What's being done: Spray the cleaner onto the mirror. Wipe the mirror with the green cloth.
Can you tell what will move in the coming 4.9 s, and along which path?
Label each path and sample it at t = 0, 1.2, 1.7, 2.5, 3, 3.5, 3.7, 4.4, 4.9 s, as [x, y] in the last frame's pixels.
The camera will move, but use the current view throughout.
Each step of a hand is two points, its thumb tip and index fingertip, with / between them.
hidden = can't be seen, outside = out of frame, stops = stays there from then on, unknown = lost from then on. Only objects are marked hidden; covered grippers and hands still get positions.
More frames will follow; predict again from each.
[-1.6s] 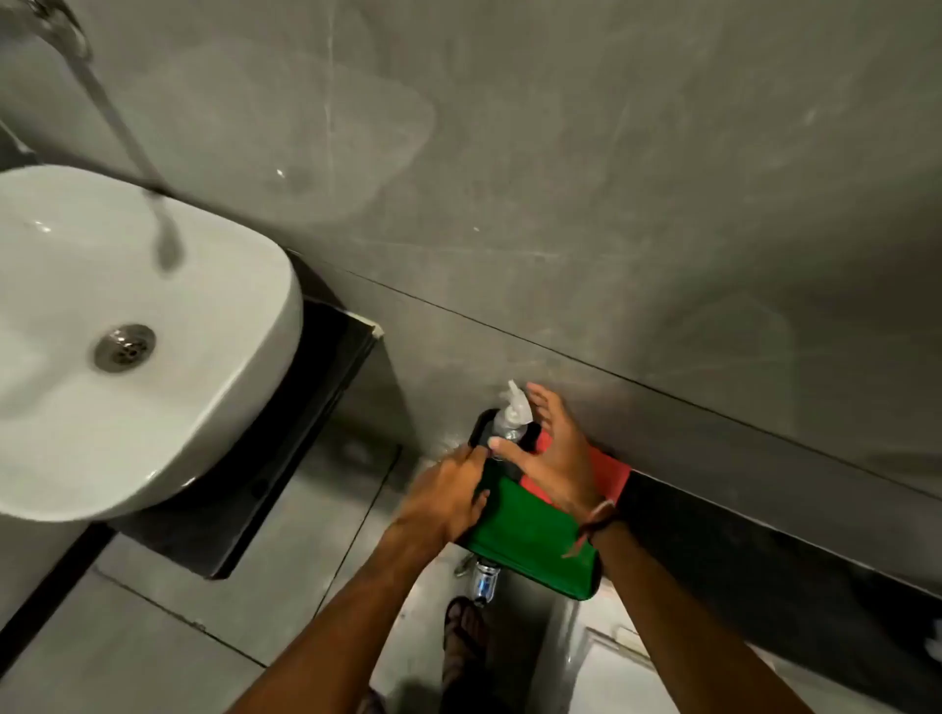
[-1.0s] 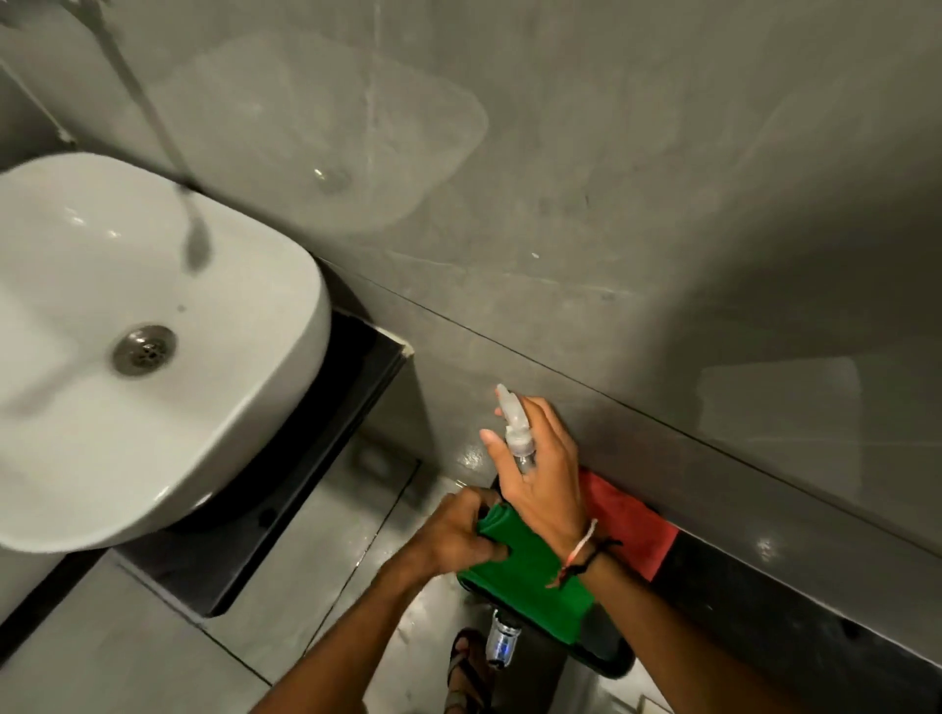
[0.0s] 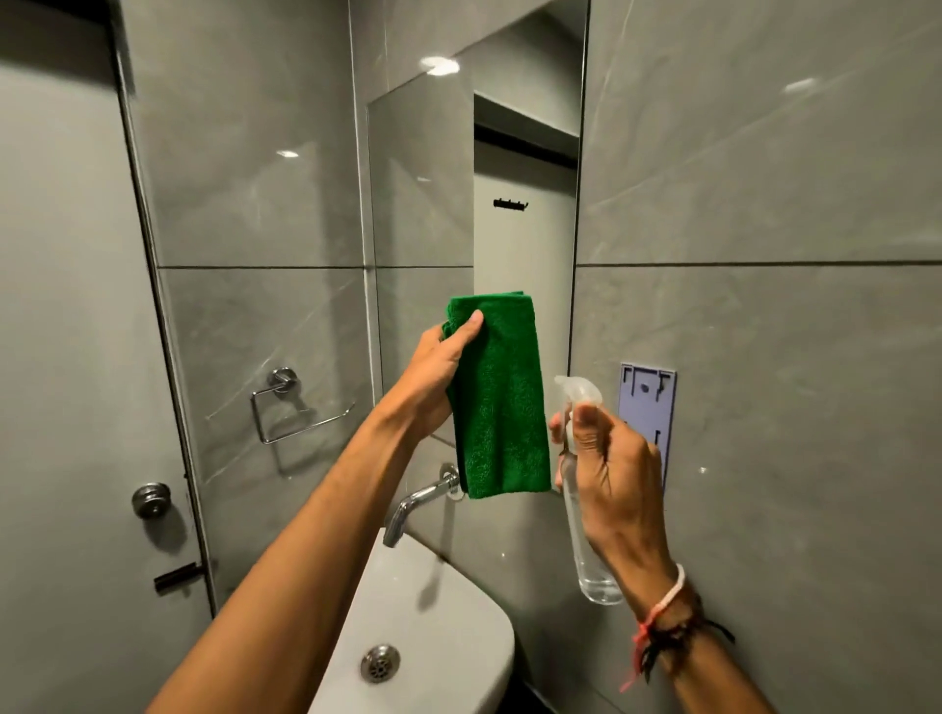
clear spray bottle: [586, 501] outside hidden hidden hidden hidden hidden hidden hidden
green cloth: [497, 395] [556, 642] [554, 429] [550, 103] [408, 213] [462, 402] [523, 319] [422, 383] [517, 245]
left hand: [484, 315]/[501, 327] [542, 569]/[557, 572] unknown
right hand: [591, 402]/[544, 426] outside unknown

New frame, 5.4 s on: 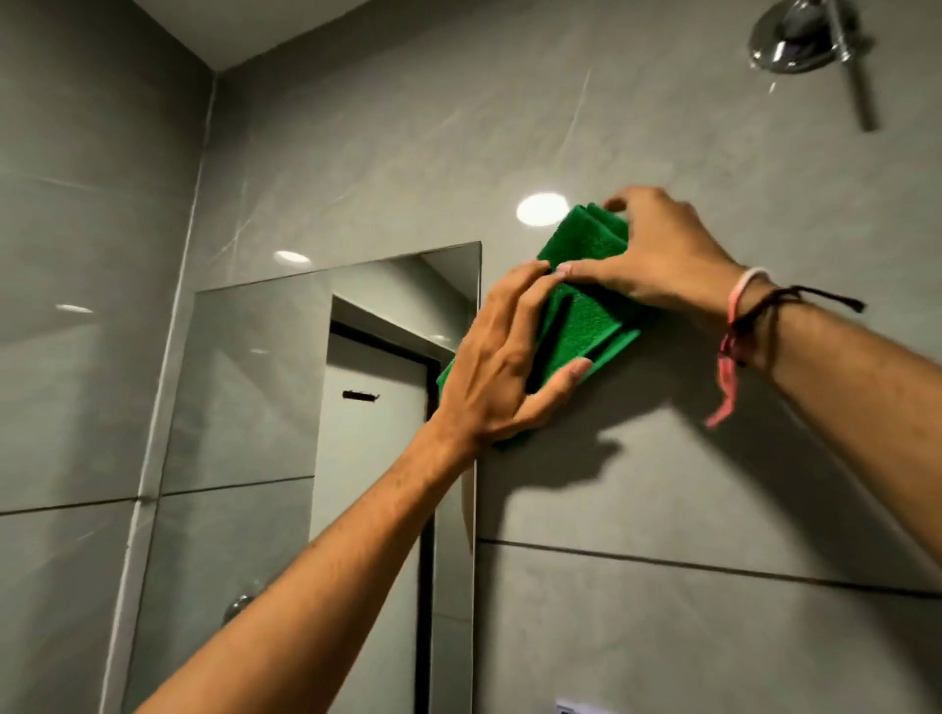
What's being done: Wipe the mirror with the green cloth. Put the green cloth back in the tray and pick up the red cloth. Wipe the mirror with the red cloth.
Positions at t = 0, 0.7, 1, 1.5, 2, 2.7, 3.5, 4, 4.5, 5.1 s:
green cloth: [567, 312] outside hidden hidden hidden hidden hidden hidden hidden hidden
red cloth: hidden hidden hidden hidden hidden outside [425, 328] [259, 342] outside [391, 342]
left hand: [578, 345]/[548, 272] outside unknown
right hand: [548, 264]/[599, 220] outside unknown

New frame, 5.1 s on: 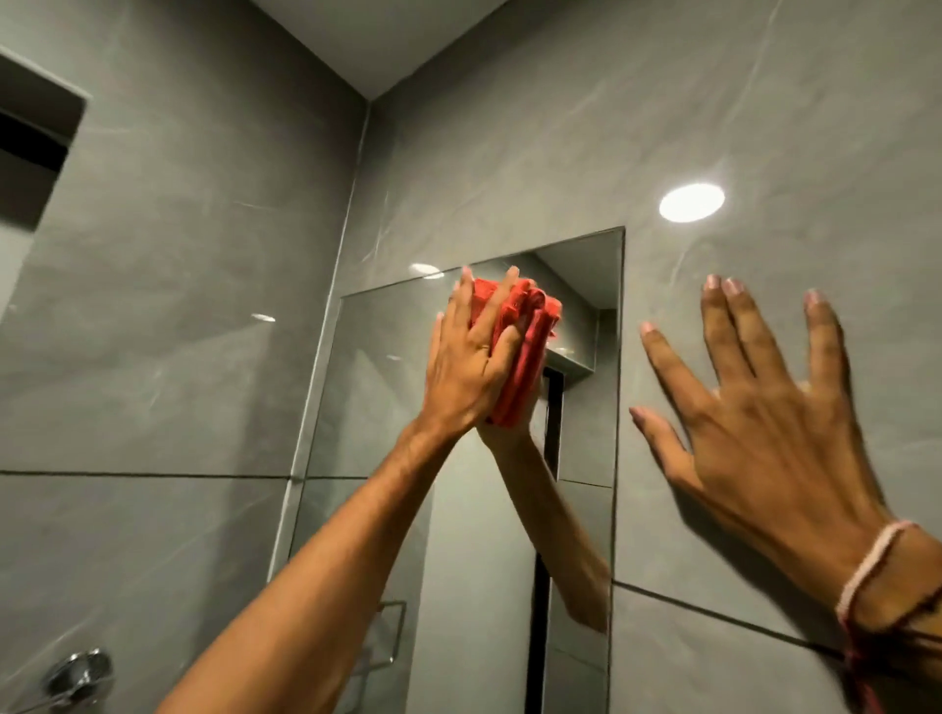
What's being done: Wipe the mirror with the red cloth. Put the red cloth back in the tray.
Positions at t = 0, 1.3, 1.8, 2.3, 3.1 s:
red cloth: [512, 342] [576, 423] outside [619, 314] hidden
left hand: [514, 322]/[507, 271] [581, 415]/[545, 350] outside [614, 301]/[576, 256] unknown
right hand: [656, 406]/[676, 314] [737, 355]/[748, 270] [748, 401]/[762, 309] [872, 344]/[835, 267] unknown

